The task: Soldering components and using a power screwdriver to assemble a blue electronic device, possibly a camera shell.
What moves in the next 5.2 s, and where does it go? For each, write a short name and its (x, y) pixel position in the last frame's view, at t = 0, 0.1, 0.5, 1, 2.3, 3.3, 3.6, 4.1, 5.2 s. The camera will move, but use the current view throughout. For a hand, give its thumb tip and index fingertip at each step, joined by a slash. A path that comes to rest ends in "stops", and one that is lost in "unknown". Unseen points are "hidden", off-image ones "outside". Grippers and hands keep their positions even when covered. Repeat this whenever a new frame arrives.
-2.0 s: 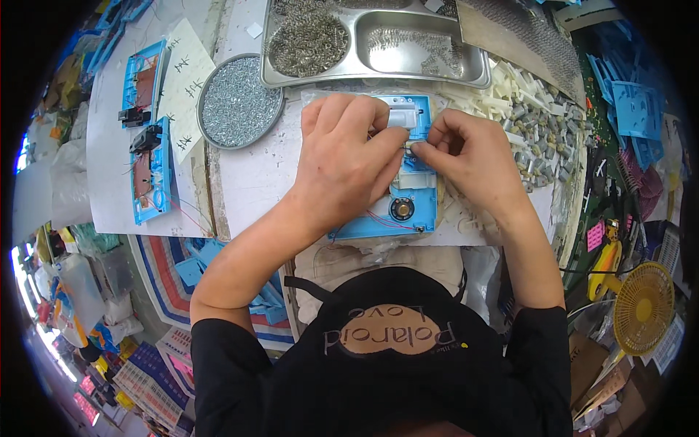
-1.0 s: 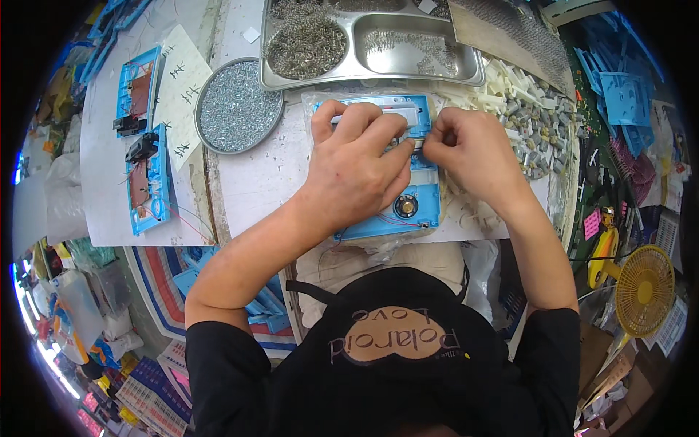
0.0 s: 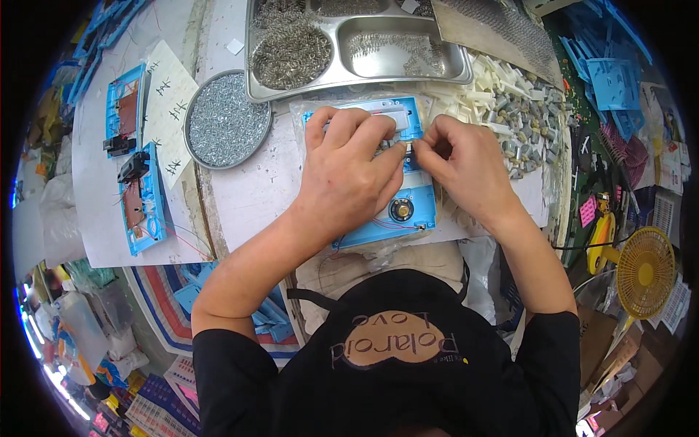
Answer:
blue plastic back cover: hidden hidden hidden hidden (633, 165) (379, 158) (373, 163) (375, 161) (375, 166)
left hand: (392, 166)/(394, 154) (392, 165)/(400, 151) (394, 164)/(404, 149) (388, 164)/(396, 151) (405, 130)/(414, 118) (360, 186)/(326, 122) (353, 195)/(319, 136) (341, 215)/(313, 166) (228, 142)/(221, 144)
right hand: (420, 146)/(432, 150) (420, 145)/(433, 148) (428, 143)/(430, 149) (415, 150)/(425, 150) (660, 214)/(669, 174) (433, 194)/(437, 153) (427, 206)/(423, 166) (429, 208)/(406, 166) (383, 161)/(369, 140)

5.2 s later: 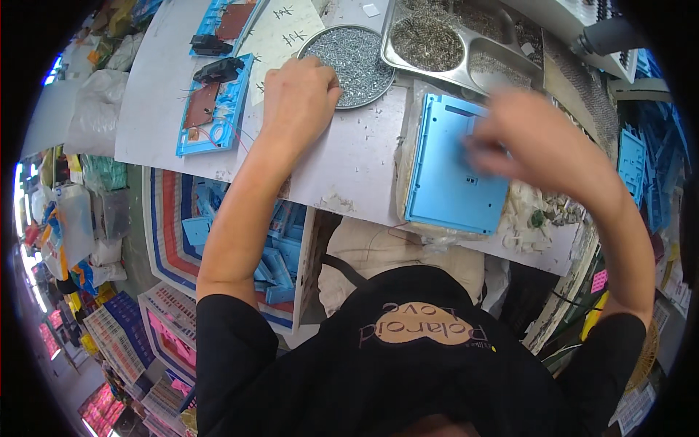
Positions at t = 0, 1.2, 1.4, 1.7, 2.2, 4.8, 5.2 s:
gray power screwdriver: (614, 36) (614, 36) (614, 36) (614, 36) (614, 36) (580, 86) (628, 230)
left hand: (340, 84)/(331, 82) (444, 120)/(420, 114) (440, 127)/(416, 122) (423, 120)/(395, 115) (390, 118)/(370, 116) (458, 197)/(452, 191) (477, 205)/(487, 199)
right hand: (483, 165)/(478, 143) (524, 128)/(530, 122) (522, 126)/(525, 119) (521, 121)/(524, 118) (515, 119)/(517, 115) unknown

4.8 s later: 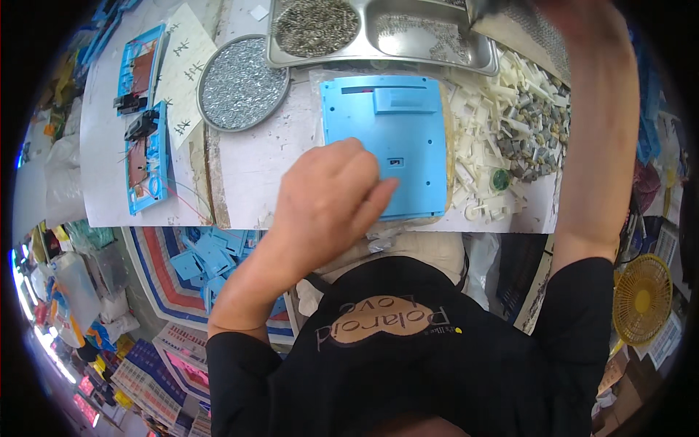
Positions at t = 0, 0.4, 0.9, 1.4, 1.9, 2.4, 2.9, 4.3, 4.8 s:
gray power screwdriver: (494, 7) (609, 199) (580, 89) (597, 271) (545, 335) (531, 300) (574, 182) (477, 194) outside
left hand: (380, 186)/(366, 183) (404, 190)/(410, 181) (249, 85)/(240, 81) (237, 67)/(230, 72) (393, 178)/(388, 176) (396, 177)/(389, 175) (396, 183)/(388, 179) (384, 184)/(378, 179) (322, 166)/(300, 173)

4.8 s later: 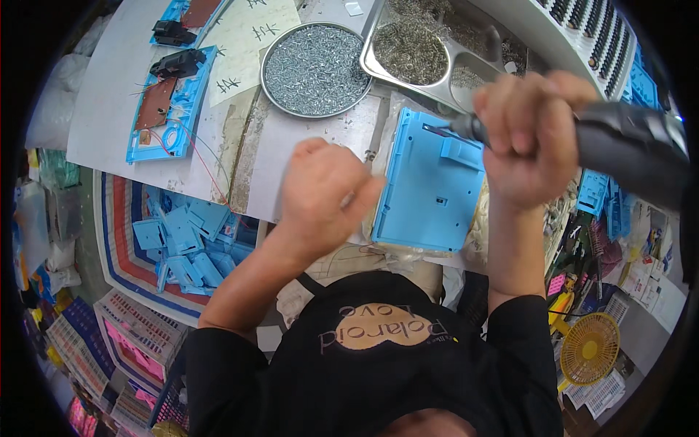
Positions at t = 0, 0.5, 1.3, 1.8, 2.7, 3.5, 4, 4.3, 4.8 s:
gray power screwdriver: (598, 140) (548, 82) (581, 211) (547, 291) (517, 315) (552, 332) (596, 220) (611, 244) (587, 269)
left hand: (380, 184)/(364, 185) (413, 221)/(417, 211) (400, 204)/(401, 196) (385, 214)/(387, 216) (379, 218)/(379, 216) (379, 222)/(411, 204) (418, 216)/(444, 201) (415, 214)/(441, 199) (424, 212)/(445, 199)
right hand: (554, 115)/(547, 90) (442, 62)/(452, 62) (565, 207)/(549, 161) (489, 291)/(502, 229) (460, 304)/(464, 236) (474, 294)/(488, 278) (544, 180)/(546, 177) (574, 209)/(577, 200) (548, 241)/(548, 228)

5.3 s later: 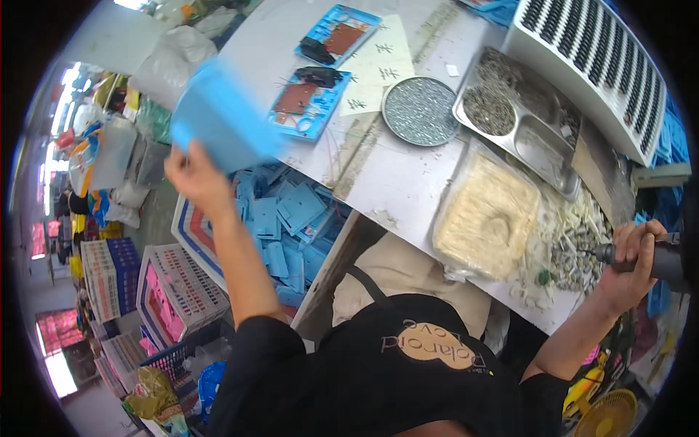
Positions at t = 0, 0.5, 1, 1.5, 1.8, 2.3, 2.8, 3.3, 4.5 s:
gray power screwdriver: (650, 258) (643, 199) (608, 151) stops
blue device housing with circuit board: (307, 103) (307, 103) (409, 151) (491, 219) (486, 216) stops
left hand: (196, 143)/(189, 144) (233, 146)/(236, 149) (340, 161)/(348, 134) (442, 232)/(454, 190) (442, 236)/(445, 194) (458, 258)/(481, 229) (453, 282)/(468, 273) (419, 285)/(419, 279) (419, 262)/(429, 253)
right hand: (647, 239)/(648, 218) (638, 191)/(649, 177) (532, 220)/(504, 185) (527, 224)/(531, 230) (519, 210)/(532, 215) (508, 256)/(525, 235) (475, 275)/(483, 246) (436, 262)/(443, 242) (608, 85)/(606, 78)

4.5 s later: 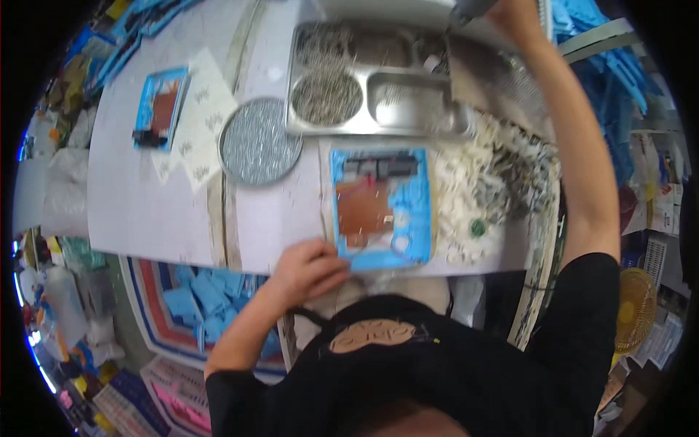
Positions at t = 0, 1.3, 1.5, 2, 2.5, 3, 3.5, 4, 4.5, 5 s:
white plastic slider piece: hidden hidden hidden (469, 170) (516, 211) (501, 209) (438, 264) (470, 268) (478, 236) (424, 220)
left hand: (343, 281)/(347, 270) (340, 273)/(346, 259) (337, 275)/(344, 261) (336, 241)/(341, 226) (410, 88)/(405, 81) (414, 99)/(415, 92) (401, 259)/(409, 257) (405, 233)/(413, 226) (414, 223)/(411, 218) (383, 212)/(379, 210)
right hand: outside (426, 246)/(425, 232) (493, 208)/(495, 195) (472, 183)/(477, 178) (520, 223)/(521, 215) (500, 232)/(506, 216) (448, 276)/(442, 258) (471, 284)/(470, 264) (477, 252)/(478, 229) (441, 229)/(436, 213)

